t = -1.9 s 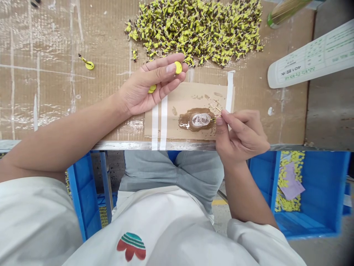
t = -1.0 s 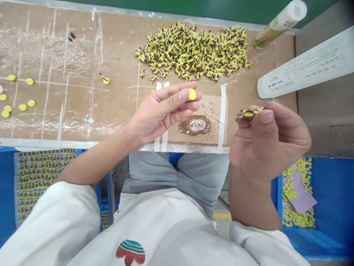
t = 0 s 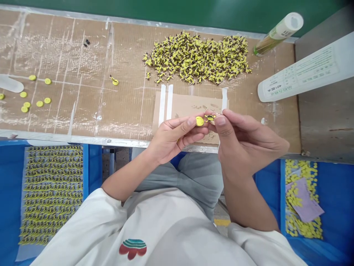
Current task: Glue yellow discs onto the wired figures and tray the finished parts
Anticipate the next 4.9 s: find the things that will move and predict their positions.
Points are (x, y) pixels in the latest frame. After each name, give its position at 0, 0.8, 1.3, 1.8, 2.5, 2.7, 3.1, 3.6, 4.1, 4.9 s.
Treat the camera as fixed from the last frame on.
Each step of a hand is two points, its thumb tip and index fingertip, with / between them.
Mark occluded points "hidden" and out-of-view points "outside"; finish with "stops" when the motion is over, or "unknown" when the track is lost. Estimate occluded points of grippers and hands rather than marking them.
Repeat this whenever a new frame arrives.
yellow disc: (199, 121) (200, 120) (200, 121) (200, 121) (201, 121) (201, 121) (202, 121) (203, 121) (199, 120) (171, 115)
yellow and black figure: (210, 118) (207, 119) (206, 119) (205, 120) (208, 119) (208, 119) (209, 119) (209, 119) (202, 119) (169, 115)
left hand: (196, 118)/(204, 114) (199, 117)/(204, 113) (200, 118)/(204, 114) (200, 118)/(203, 114) (201, 118)/(204, 114) (201, 119)/(206, 114) (202, 119)/(205, 114) (204, 118)/(207, 113) (198, 118)/(199, 114) (168, 112)/(174, 112)
right hand: (216, 121)/(227, 112) (212, 122)/(221, 115) (209, 128)/(221, 117) (210, 128)/(220, 118) (213, 125)/(223, 114) (214, 124)/(224, 114) (214, 125)/(224, 114) (213, 127)/(223, 117) (207, 124)/(211, 117) (174, 113)/(178, 103)

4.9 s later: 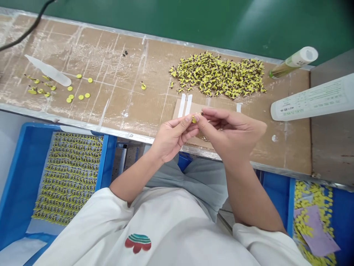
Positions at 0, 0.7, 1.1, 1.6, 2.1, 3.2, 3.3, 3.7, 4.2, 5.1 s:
yellow disc: (194, 119) (181, 121) (156, 115) (146, 94) (149, 91) stops
yellow and black figure: (195, 118) (183, 119) (158, 114) (148, 92) (149, 89) stops
yellow disc: hidden hidden hidden hidden hidden (170, 140) (180, 148) (195, 157) (211, 161) (182, 124)
handful of yellow discs: hidden hidden (139, 129) (128, 130) (121, 130) (158, 150) (166, 159) (178, 162) (197, 166) (176, 142)
left hand: (191, 117)/(197, 117) (183, 119)/(186, 117) (157, 117)/(161, 114) (124, 109)/(136, 108) (113, 112)/(127, 108) (162, 128)/(174, 128) (172, 138)/(184, 139) (195, 158)/(199, 152) (212, 163)/(213, 155) (181, 124)/(180, 118)
right hand: (198, 117)/(203, 110) (182, 113)/(188, 110) (155, 112)/(163, 109) (147, 91)/(151, 89) (147, 92)/(150, 89) (169, 140)/(175, 131) (180, 149)/(188, 136) (197, 159)/(199, 146) (217, 166)/(216, 145) (254, 91)/(250, 93)

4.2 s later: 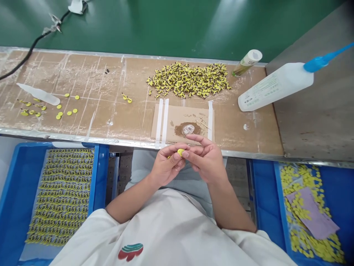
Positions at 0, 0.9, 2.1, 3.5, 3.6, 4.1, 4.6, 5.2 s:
yellow disc: (180, 152) (157, 125) (165, 116) (169, 120) (169, 120) (169, 119) (182, 128) (184, 129)
yellow and black figure: hidden (219, 91) (217, 110) (195, 127) (194, 127) (195, 127) (189, 125) (186, 127)
handful of yellow discs: (169, 157) (154, 141) (160, 133) (158, 130) (158, 130) hidden hidden hidden
left hand: (178, 153)/(182, 147) (157, 125)/(154, 120) (164, 118)/(163, 112) (164, 120)/(162, 111) (163, 119)/(161, 111) (164, 120)/(162, 111) (180, 128)/(183, 124) (181, 128)/(186, 125)
right hand: (182, 154)/(186, 139) (219, 91)/(218, 92) (219, 110)/(223, 107) (197, 128)/(197, 124) (196, 129)/(196, 125) (198, 127)/(200, 123) (195, 124)/(197, 119) (191, 128)/(194, 123)

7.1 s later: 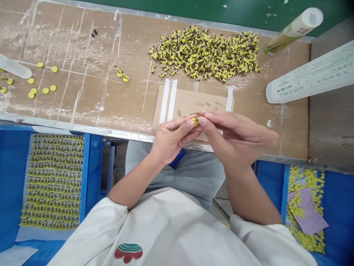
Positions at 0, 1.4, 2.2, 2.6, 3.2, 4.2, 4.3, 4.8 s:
yellow disc: (194, 122) (176, 122) (144, 121) (129, 97) (132, 86) stops
yellow and black figure: (197, 121) (178, 120) (145, 119) (131, 95) (132, 83) stops
yellow disc: hidden hidden hidden hidden hidden (140, 150) (147, 154) (166, 141)
handful of yellow discs: hidden hidden hidden (120, 141) (105, 138) (127, 155) (132, 168) hidden
left hand: (194, 121)/(195, 116) (177, 122)/(180, 116) (144, 122)/(148, 114) (116, 114)/(128, 112) (95, 115)/(105, 115) (127, 127)/(145, 129) (135, 140)/(158, 138) (167, 145)/(170, 135)
right hand: (203, 124)/(207, 117) (180, 119)/(186, 112) (144, 116)/(152, 108) (131, 90)/(139, 86) (132, 87)/(134, 79) (150, 150)/(141, 154) (160, 153)/(150, 168) (176, 150)/(169, 152)

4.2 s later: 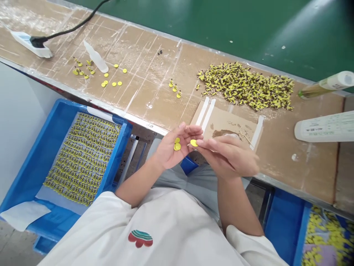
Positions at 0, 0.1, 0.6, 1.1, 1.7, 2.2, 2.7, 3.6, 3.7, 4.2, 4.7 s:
yellow disc: (194, 143) (201, 146) (215, 141) (217, 135) (206, 115) (207, 113) (207, 111) (207, 116) stops
yellow and black figure: hidden hidden hidden hidden (258, 106) (271, 112) (260, 120) (241, 135) (241, 135) (246, 136) (245, 136)
handful of yellow discs: (177, 145) (183, 154) hidden hidden (195, 131) (196, 129) (196, 127) (196, 130) stops
left hand: (185, 123)/(198, 128) (195, 134)/(208, 138) (215, 144)/(216, 138) (216, 136)/(214, 131) (206, 117)/(205, 111) (208, 115)/(207, 109) (203, 114)/(207, 107) (205, 114)/(207, 111) stops
right hand: (196, 145)/(202, 143) (205, 149)/(214, 153) (217, 151)/(228, 147) (216, 145)/(223, 134) (253, 108)/(259, 104) (276, 112)/(270, 111) (262, 121)/(263, 119) (247, 137)/(246, 136) (245, 137)/(245, 136) (250, 140)/(249, 136) (250, 140)/(248, 135)

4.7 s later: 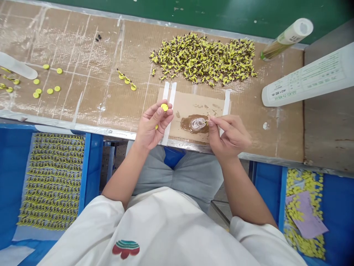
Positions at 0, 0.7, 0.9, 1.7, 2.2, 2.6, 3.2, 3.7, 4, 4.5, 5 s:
yellow disc: (164, 107) (165, 106) (166, 107) (193, 122) (193, 123) (192, 123) (192, 123) (190, 124) (190, 123) (185, 123) (182, 121)
yellow and black figure: (207, 120) (205, 122) (211, 122) (209, 119) (201, 122) (199, 121) (197, 122) (193, 123) (193, 122) (188, 121) (184, 121)
left hand: (162, 107)/(162, 101) (163, 107)/(162, 101) (163, 107)/(163, 101) (192, 121)/(195, 117) (191, 122)/(196, 118) (191, 122)/(195, 119) (193, 122)/(195, 119) (190, 123)/(191, 119) (191, 122)/(193, 119) (187, 121)/(188, 118) (183, 120)/(180, 122)
right hand: (212, 123)/(210, 119) (209, 123)/(207, 119) (216, 121)/(216, 116) (218, 118)/(225, 112) (208, 123)/(214, 115) (206, 124)/(212, 115) (202, 127)/(208, 119) (198, 127)/(202, 119) (199, 124)/(202, 116) (194, 123)/(196, 117) (188, 120)/(193, 114)

